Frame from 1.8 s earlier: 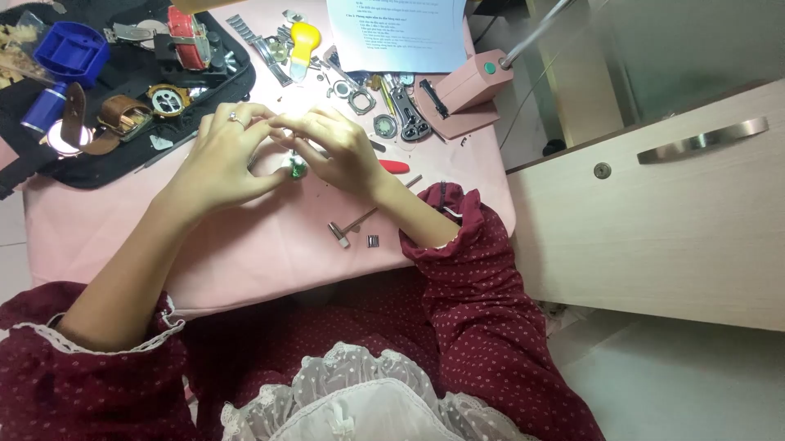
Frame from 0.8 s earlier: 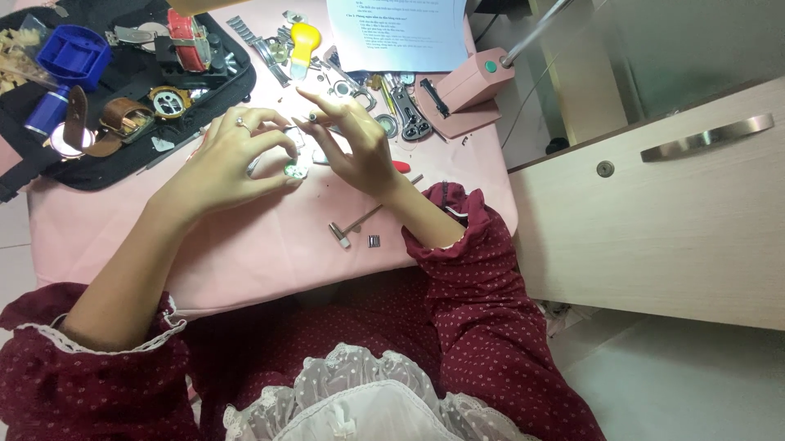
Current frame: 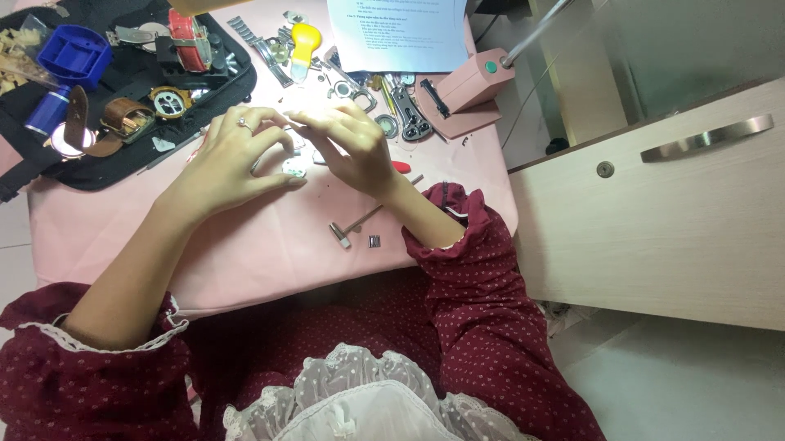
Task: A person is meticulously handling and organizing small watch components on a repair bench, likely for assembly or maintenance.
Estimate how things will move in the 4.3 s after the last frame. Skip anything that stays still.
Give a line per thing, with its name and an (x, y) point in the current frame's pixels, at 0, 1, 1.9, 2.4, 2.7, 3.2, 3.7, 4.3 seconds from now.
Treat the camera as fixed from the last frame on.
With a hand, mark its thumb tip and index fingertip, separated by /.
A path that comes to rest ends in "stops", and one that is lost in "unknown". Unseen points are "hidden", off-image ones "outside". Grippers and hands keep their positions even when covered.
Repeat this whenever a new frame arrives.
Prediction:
small metal precision screwdriver: (301, 154) (289, 206) (308, 205) stops
left hand: (301, 185)/(286, 155) (275, 185)/(270, 137) (266, 124)/(224, 150) (252, 134)/(238, 154) (253, 136)/(234, 160) (269, 122)/(255, 143) (271, 124)/(257, 142) (277, 128)/(276, 104)
right hand: (302, 129)/(291, 114) (277, 212)/(266, 198) (287, 145)/(300, 141) (284, 152)/(319, 154) (307, 131)/(333, 148) (297, 144)/(331, 152) (310, 136)/(323, 149) (284, 152)/(292, 121)

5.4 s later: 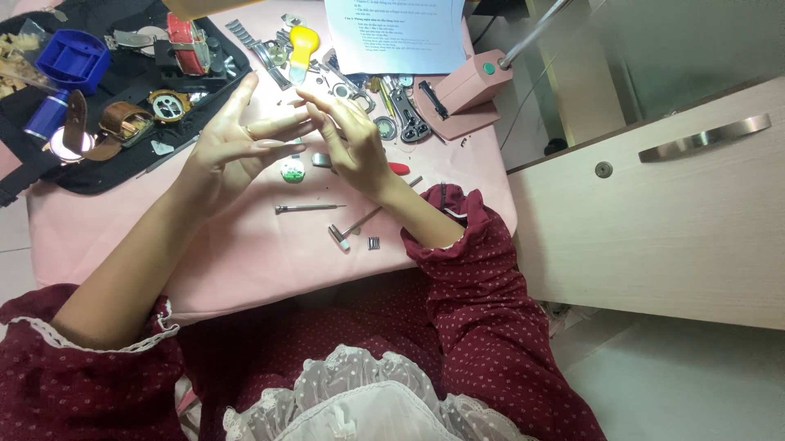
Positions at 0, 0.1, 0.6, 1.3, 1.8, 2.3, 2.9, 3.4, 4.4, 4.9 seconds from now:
left hand: (268, 147)/(253, 75) (269, 147)/(252, 73) (281, 159)/(263, 73) (296, 187)/(288, 85) (291, 176)/(280, 79) (280, 167)/(265, 76) (288, 185)/(310, 103) (284, 170)/(302, 152) (298, 159)/(262, 74) (304, 175)/(268, 76)
right hand: (318, 114)/(302, 92) (317, 114)/(302, 94) (310, 117)/(301, 102) (307, 117)/(300, 96) (307, 118)/(299, 105) (306, 120)/(302, 112) (309, 121)/(305, 124) (307, 127)/(299, 129) (299, 155)/(298, 150) (298, 158)/(291, 152)

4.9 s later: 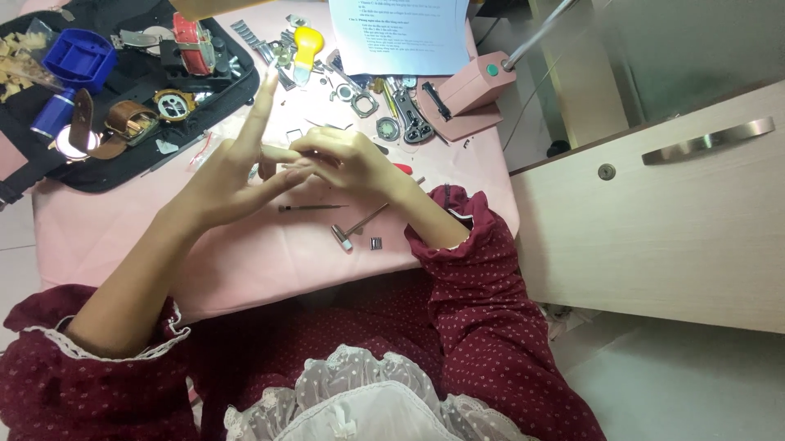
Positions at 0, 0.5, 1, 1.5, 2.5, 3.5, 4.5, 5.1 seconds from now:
left hand: (306, 175)/(271, 77) (313, 190)/(283, 87) (281, 148)/(270, 78) (278, 165)/(285, 84) (211, 125)/(280, 80) (212, 136)/(288, 89) (205, 127)/(283, 85) (244, 138)/(254, 70)
right hand: (301, 159)/(294, 152) (303, 155)/(307, 157) (292, 163)/(306, 152) (292, 174)/(318, 154) (308, 128)/(310, 149) (313, 124)/(306, 146) (308, 129)/(310, 147) (312, 123)/(296, 133)

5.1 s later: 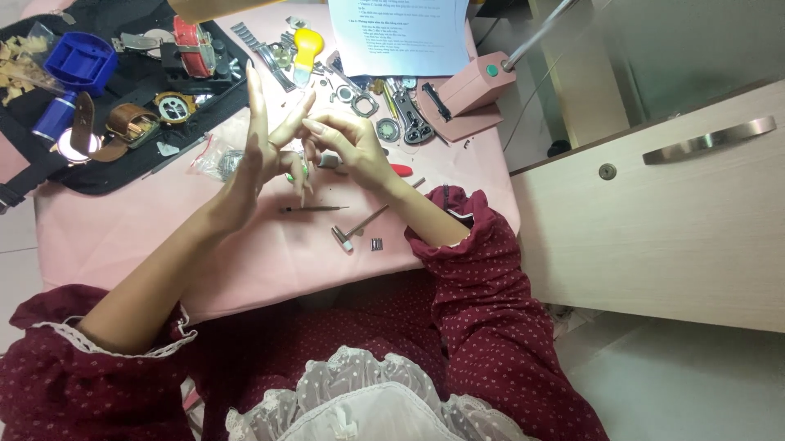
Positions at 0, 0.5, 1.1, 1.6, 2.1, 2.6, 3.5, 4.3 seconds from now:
left hand: (245, 138)/(255, 71) (317, 189)/(269, 89) (208, 119)/(241, 66) (235, 137)/(277, 80) (216, 121)/(256, 71) (251, 153)/(263, 81) (207, 124)/(233, 62) (221, 130)/(248, 69)
right hand: (313, 123)/(296, 133) (311, 130)/(300, 132) (319, 107)/(328, 66) (308, 119)/(304, 125) (315, 118)/(301, 113) (306, 124)/(314, 135) (313, 121)/(305, 118) (312, 118)/(310, 126)

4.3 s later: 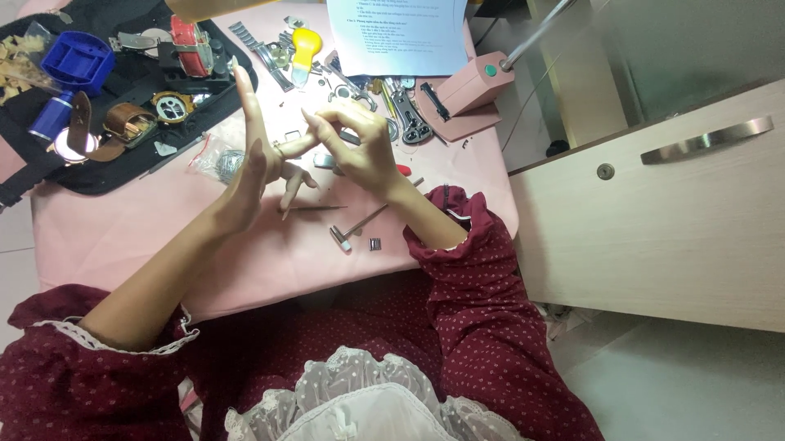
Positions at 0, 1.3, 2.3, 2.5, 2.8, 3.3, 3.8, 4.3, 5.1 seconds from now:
left hand: (218, 130)/(245, 69) (236, 139)/(233, 71) (219, 144)/(233, 69) (218, 142)/(235, 70) (212, 137)/(237, 68) stops
right hand: (310, 118)/(308, 126) (307, 121)/(298, 95) (304, 126)/(301, 99) (306, 124)/(297, 99) (308, 123)/(301, 99) stops

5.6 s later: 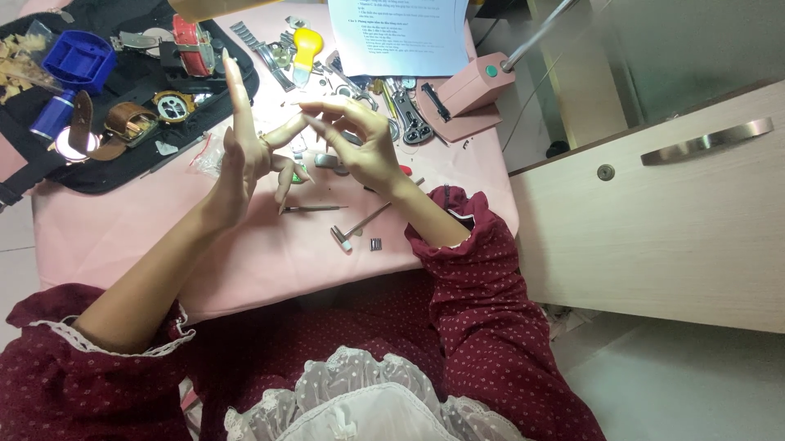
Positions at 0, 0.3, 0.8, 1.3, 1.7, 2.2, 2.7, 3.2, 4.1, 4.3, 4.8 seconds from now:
left hand: (212, 133)/(245, 70) (231, 146)/(227, 64) (227, 143)/(235, 70) (218, 137)/(242, 73) (241, 148)/(240, 70) (290, 189)/(261, 93) (273, 166)/(251, 80) (229, 144)/(258, 73) (245, 147)/(267, 82) (243, 153)/(264, 81) (241, 146)/(266, 82)
right hand: (312, 124)/(306, 102) (305, 131)/(304, 107) (316, 123)/(310, 106) (318, 123)/(310, 107) (313, 124)/(310, 110) (307, 126)/(314, 130) (308, 129)/(308, 128) (310, 124)/(302, 116) (307, 122)/(305, 122) stops

